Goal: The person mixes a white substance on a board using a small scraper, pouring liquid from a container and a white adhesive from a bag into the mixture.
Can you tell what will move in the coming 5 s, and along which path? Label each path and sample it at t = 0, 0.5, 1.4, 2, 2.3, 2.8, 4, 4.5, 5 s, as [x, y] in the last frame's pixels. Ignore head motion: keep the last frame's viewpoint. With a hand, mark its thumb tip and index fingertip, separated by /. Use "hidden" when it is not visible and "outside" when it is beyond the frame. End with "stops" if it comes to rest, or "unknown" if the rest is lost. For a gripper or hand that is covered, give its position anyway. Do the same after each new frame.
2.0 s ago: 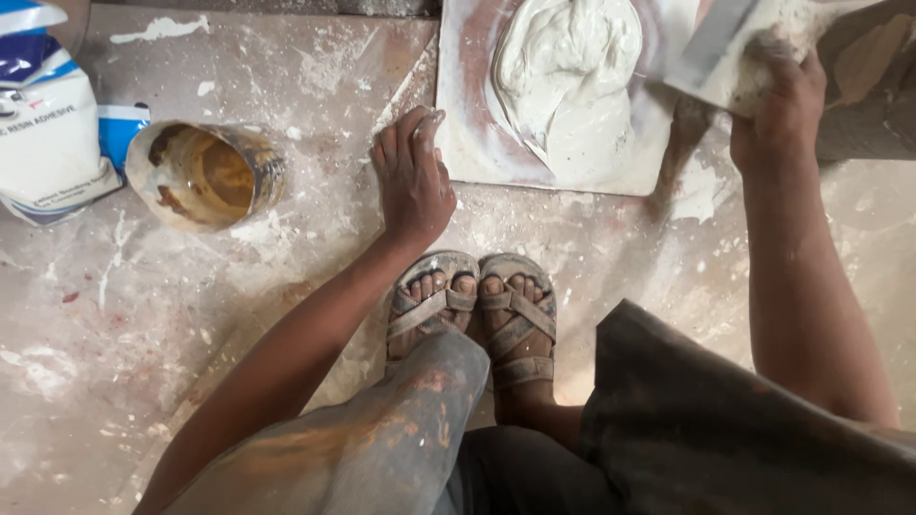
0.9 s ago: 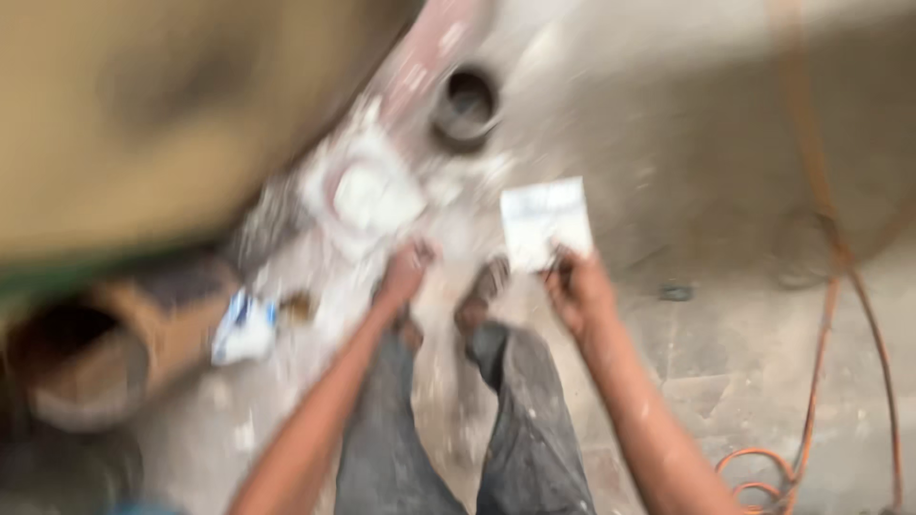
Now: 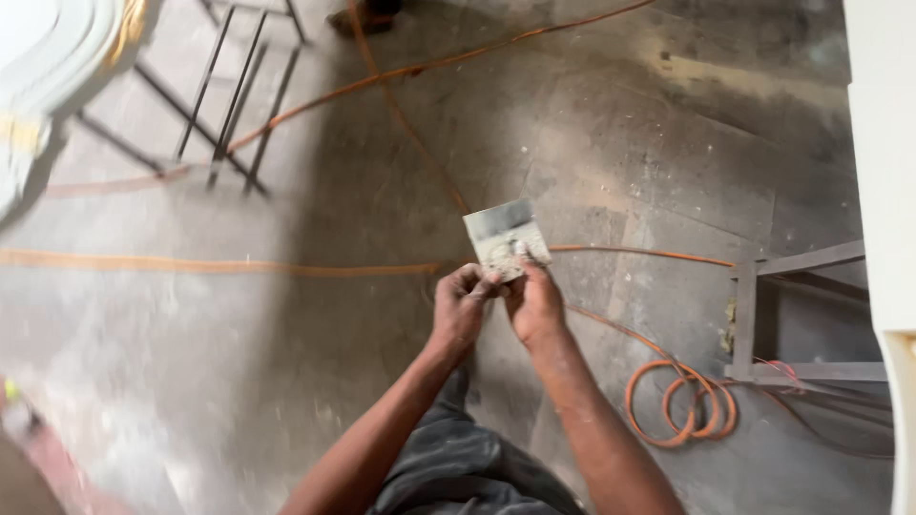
small flat metal scraper: [507, 239] [602, 22] outside outside outside outside outside outside outside
left hand: [496, 281]/[494, 293] [588, 35]/[584, 45] outside outside outside outside outside outside outside
right hand: [522, 259]/[513, 250] [603, 48]/[595, 48] outside outside outside outside outside outside outside

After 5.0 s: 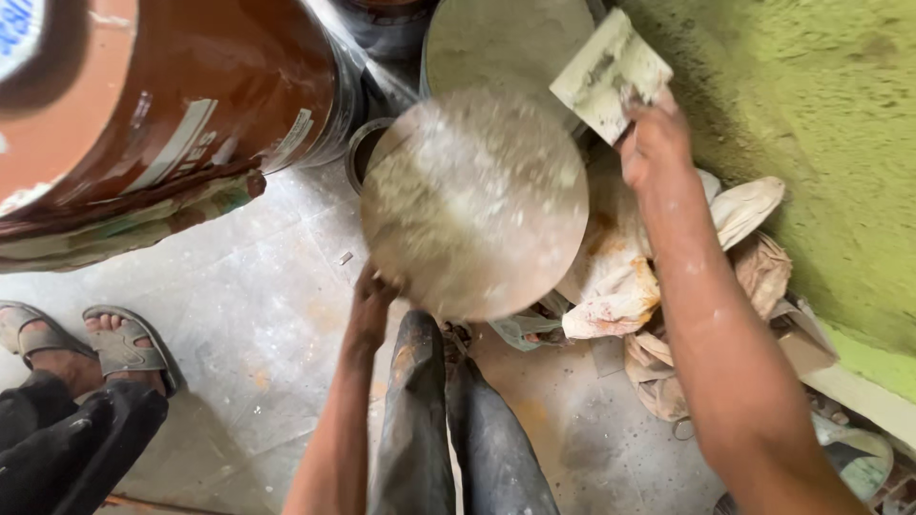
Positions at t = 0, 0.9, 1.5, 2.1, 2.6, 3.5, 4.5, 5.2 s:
small flat metal scraper: [611, 76] [485, 68] [540, 65] [579, 89] [485, 306] outside outside outside
round dusty wooden lid: [474, 203] [448, 214] [450, 198] [497, 125] [459, 197] hidden hidden hidden
left hand: [401, 278]/[396, 254] [374, 304]/[369, 278] [372, 287]/[368, 258] [428, 204]/[414, 181] [327, 329]/[352, 284] outside outside outside
right hand: [628, 103]/[640, 68] [502, 70]/[505, 49] [553, 70]/[556, 52] [599, 112]/[605, 72] [510, 339]/[508, 291] outside outside outside

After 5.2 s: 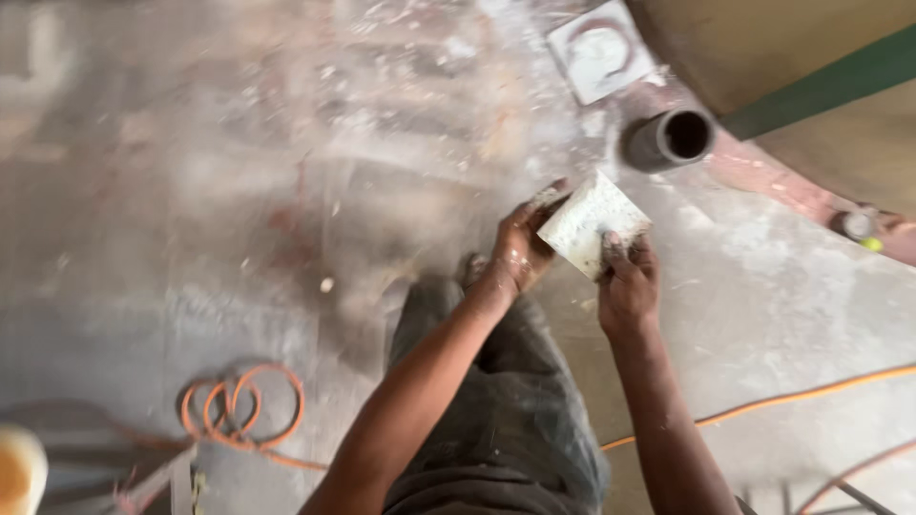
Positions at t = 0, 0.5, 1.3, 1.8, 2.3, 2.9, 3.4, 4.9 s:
small flat metal scraper: [594, 225] [658, 21] [616, 36] [637, 42] [595, 65] [590, 38] [591, 42] [625, 67]
left hand: [532, 199]/[560, 184] [610, 7]/[614, 15] [594, 16]/[602, 12] [574, 23]/[581, 11] [563, 29]/[570, 15] stops
right hand: [611, 238]/[614, 215] [658, 32]/[667, 26] [620, 44]/[619, 42] [641, 48]/[635, 49] [597, 66]/[595, 68] [601, 35]/[596, 36] [601, 35]/[596, 40] [638, 64]/[633, 68]

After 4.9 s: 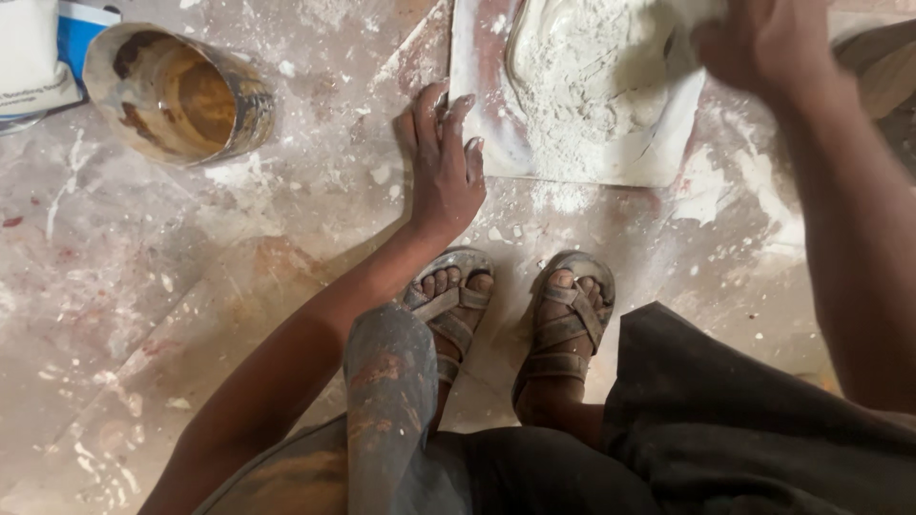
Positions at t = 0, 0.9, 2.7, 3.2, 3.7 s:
small flat metal scraper: [687, 36] [612, 91] hidden [512, 123] [574, 79]
left hand: [474, 142]/[468, 98] [475, 142]/[465, 102] [466, 141]/[454, 96] [449, 139]/[426, 96] [452, 135]/[436, 93]
right hand: [730, 3]/[718, 25] [622, 83]/[638, 81] unknown

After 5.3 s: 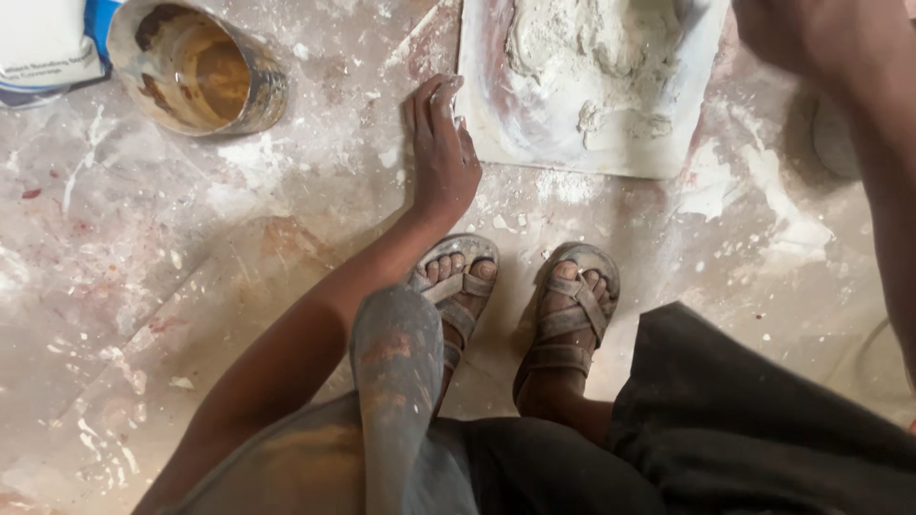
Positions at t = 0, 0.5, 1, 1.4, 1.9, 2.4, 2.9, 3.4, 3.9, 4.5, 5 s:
small flat metal scraper: hidden [703, 70] [612, 80] [616, 48] [595, 6] [594, 23] [604, 73] [613, 67] [622, 48] [602, 34] [609, 20]
open stained tin can: [196, 67] [196, 67] [196, 67] [196, 67] [196, 67] [243, 62] [498, 4] outside outside outside outside
left hand: [458, 126]/[456, 81] [454, 120]/[461, 74] [454, 121]/[466, 78] [428, 137]/[406, 100] [292, 110]/[147, 143] [308, 98]/[175, 63] [497, 78]/outside [507, 51]/outside unknown

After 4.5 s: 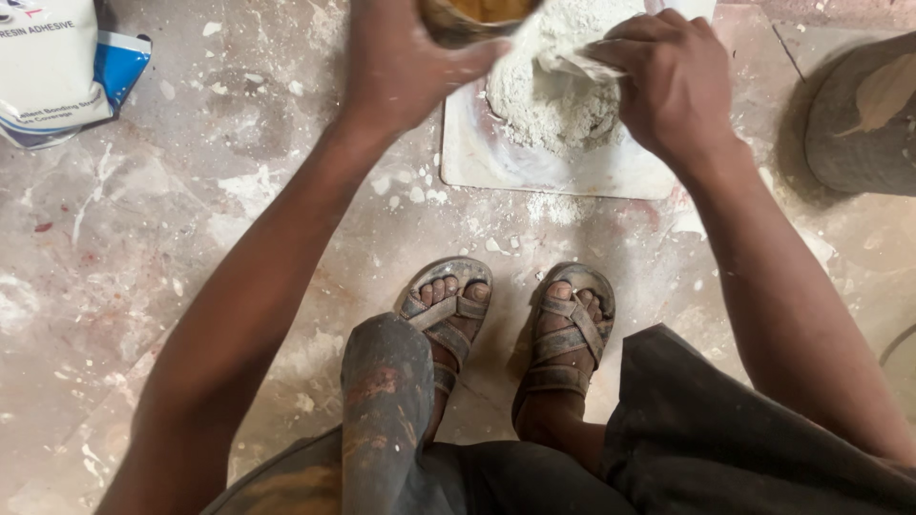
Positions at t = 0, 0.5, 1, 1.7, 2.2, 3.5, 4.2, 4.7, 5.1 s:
small flat metal scraper: [584, 64] [590, 52] [587, 72] [675, 97] [630, 73] [581, 103] [628, 117] [635, 141] [624, 179]
open stained tin can: [475, 17] [189, 49] [163, 70] stops
left hand: [505, 52]/outside [261, 82]/[119, 38] [307, 134]/[194, 165] [469, 172]/[452, 127] [471, 169]/[451, 127] stops
right hand: [636, 48]/[595, 55] [618, 35]/[588, 47] [636, 48]/[598, 60] [698, 103]/[702, 119] [640, 67]/[646, 67] [613, 78]/[575, 94] [649, 135]/[640, 111] [654, 165]/[641, 154] [657, 213]/[620, 205]

